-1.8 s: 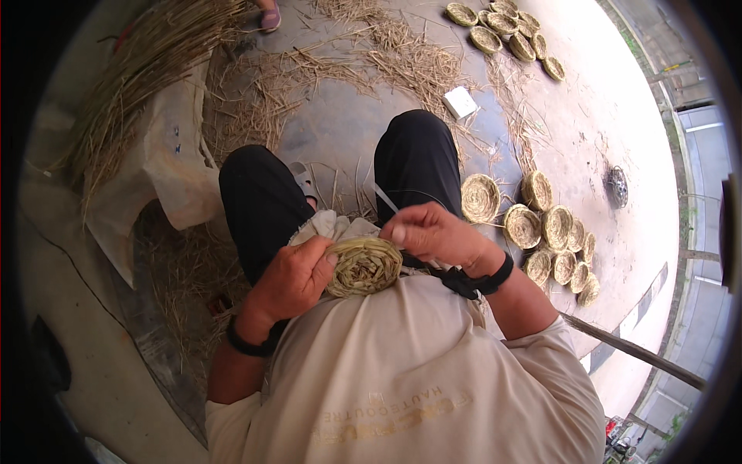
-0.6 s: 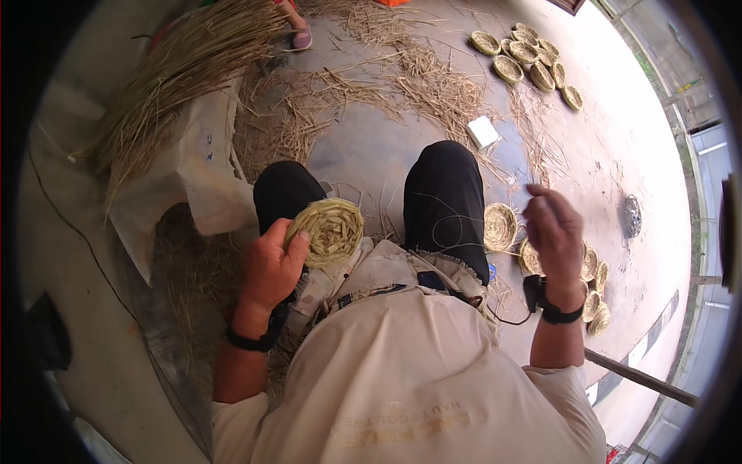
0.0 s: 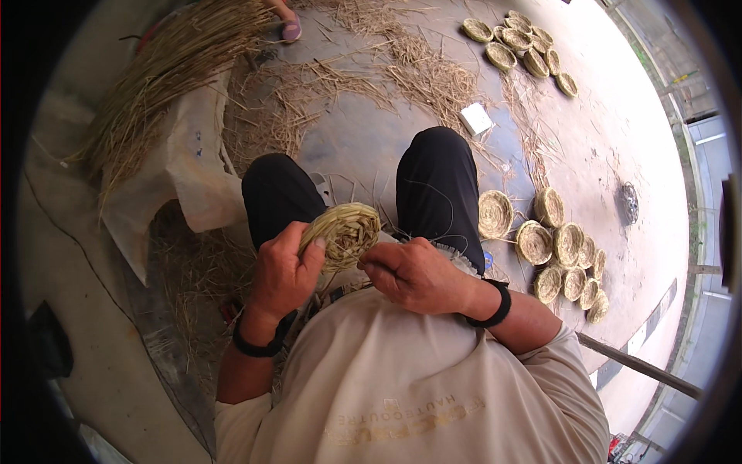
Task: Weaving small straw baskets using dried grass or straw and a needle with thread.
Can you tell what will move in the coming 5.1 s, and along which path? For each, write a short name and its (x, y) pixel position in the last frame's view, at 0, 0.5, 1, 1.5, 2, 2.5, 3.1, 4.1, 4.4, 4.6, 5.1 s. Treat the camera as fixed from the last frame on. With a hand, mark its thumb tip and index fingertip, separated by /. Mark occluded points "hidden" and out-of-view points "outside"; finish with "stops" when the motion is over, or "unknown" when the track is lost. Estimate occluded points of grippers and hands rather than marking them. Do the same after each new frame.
unfinished coiled straw basket: (343, 235) (355, 227) (349, 228) (376, 255) (264, 241) (338, 277) (358, 273) (376, 276) (376, 258) (374, 257) (319, 223)
long metal needle with thread: (351, 264) (333, 232) (314, 210) (353, 160) (342, 182) (330, 207) (402, 176) (411, 157) (330, 328) (344, 327) (539, 165)
left hand: (320, 238)/(313, 238) (332, 245)/(324, 232) (331, 248)/(324, 233) (359, 271)/(353, 260) (246, 251)/(238, 242) (314, 270)/(318, 239) (340, 263)/(355, 234) (347, 267)/(343, 264) (344, 265)/(350, 251) (346, 256)/(352, 247) (297, 226)/(292, 228)
right hand: (370, 271)/(367, 266) (354, 250)/(359, 256) (364, 256)/(368, 251) (345, 183)/(347, 183) (570, 123)/(555, 104) (356, 232)/(337, 207) (399, 170)/(371, 186) (404, 152)/(384, 161) (345, 325)/(329, 319) (363, 326)/(346, 323) (540, 180)/(524, 167)

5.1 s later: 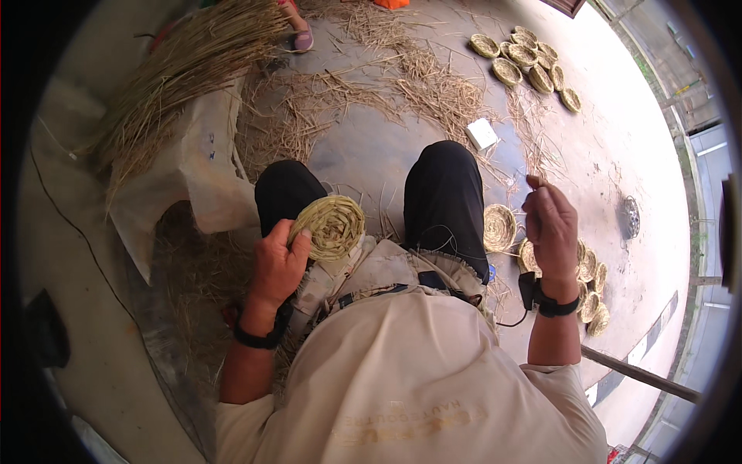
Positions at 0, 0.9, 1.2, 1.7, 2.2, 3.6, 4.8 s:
unfinished coiled straw basket: (329, 229) (357, 231) (351, 229) (362, 253) (372, 259) (350, 282) (367, 286)
long metal needle with thread: (541, 176) (357, 254) (352, 250) (337, 215) (341, 210) (341, 215) (386, 242)
left hand: (308, 231)/(303, 233) (340, 245)/(329, 238) (329, 244)/(322, 232) (350, 262)/(344, 249) (362, 265)/(353, 262) (323, 274)/(332, 237) (332, 276)/(331, 273)
right hand: (542, 190)/(527, 178) (372, 263)/(366, 269) (369, 270)/(374, 272) (363, 226)/(377, 224) (347, 227)/(341, 223) (361, 240)/(341, 218) (382, 272)/(394, 263)

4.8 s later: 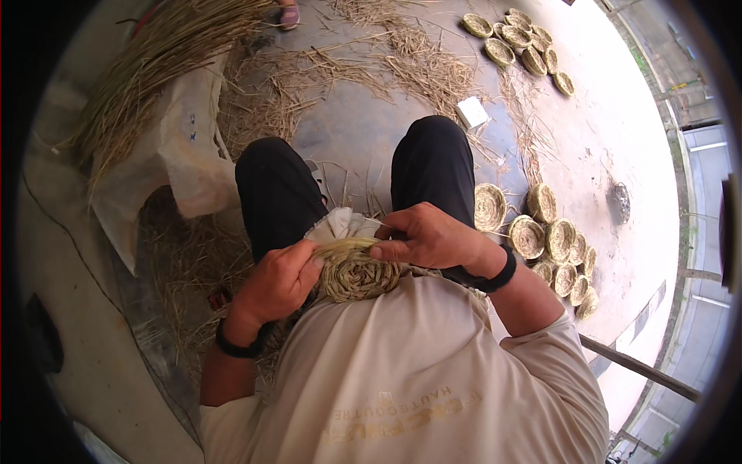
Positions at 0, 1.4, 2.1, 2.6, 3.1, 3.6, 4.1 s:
unfinished coiled straw basket: (357, 269) (285, 201) (241, 191) (313, 208) (321, 206) (336, 203) (337, 208)
long metal needle with thread: (377, 223) (501, 161) (510, 173) (323, 235) (322, 230) (305, 203) (292, 186)
left hand: (320, 260)/(319, 256) (261, 203)/(259, 209) (210, 201)/(209, 200) (284, 217)/(281, 206) (298, 221)/(290, 209) (311, 230)/(307, 216) (312, 232)/(304, 213)
right hand: (374, 254)/(385, 245) (522, 171)/(495, 162) (531, 192)/(514, 175) (341, 254)/(336, 243) (340, 253)/(338, 251) (325, 238)/(327, 228) (336, 257)/(332, 251)

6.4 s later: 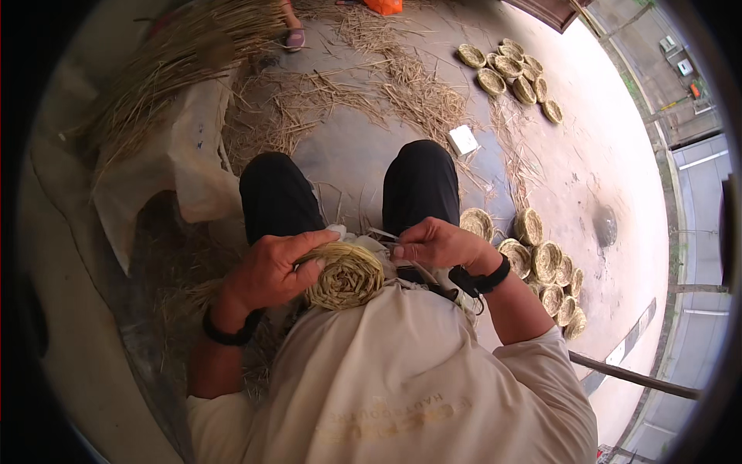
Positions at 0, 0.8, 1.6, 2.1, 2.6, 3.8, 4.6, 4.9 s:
unfinished coiled straw basket: (343, 276) (349, 278) (357, 252) (334, 241) (307, 226) (328, 225) (358, 245) (315, 234)
long metal needle with thread: (386, 234) (365, 237) (323, 337) (430, 181) (401, 198) (294, 206) (324, 202) (321, 207)
left hand: (318, 262)/(335, 233) (309, 269)/(310, 263) (333, 261)/(336, 239) (310, 235)/(305, 239) (281, 226)/(277, 228) (306, 235)/(298, 224) (338, 257)/(330, 251) (292, 247)/(286, 240)
right hand: (397, 253)/(395, 260) (362, 265)/(371, 256) (335, 319)/(312, 314) (435, 213)/(415, 201) (428, 228)/(413, 223) (338, 265)/(343, 262) (331, 193)/(324, 198) (434, 141)/(402, 135)

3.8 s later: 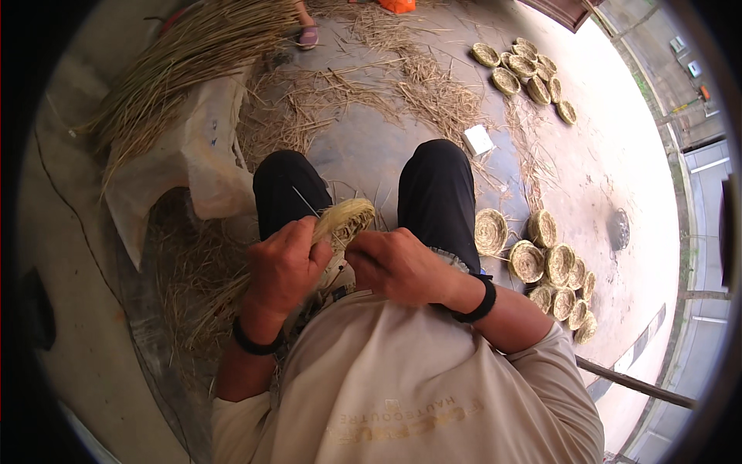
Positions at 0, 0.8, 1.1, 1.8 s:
unfinished coiled straw basket: (343, 225) (374, 246) (330, 234) (348, 268)
long metal needle with thread: (308, 205) (340, 201) (336, 206) (328, 216)
left hand: (321, 235)/(313, 223) (353, 257)/(345, 251) (306, 246)/(301, 239) (325, 258)/(332, 221)
right hand: (353, 265)/(358, 262) (347, 193)/(340, 198) (452, 142)/(420, 134) (361, 220)/(342, 216)

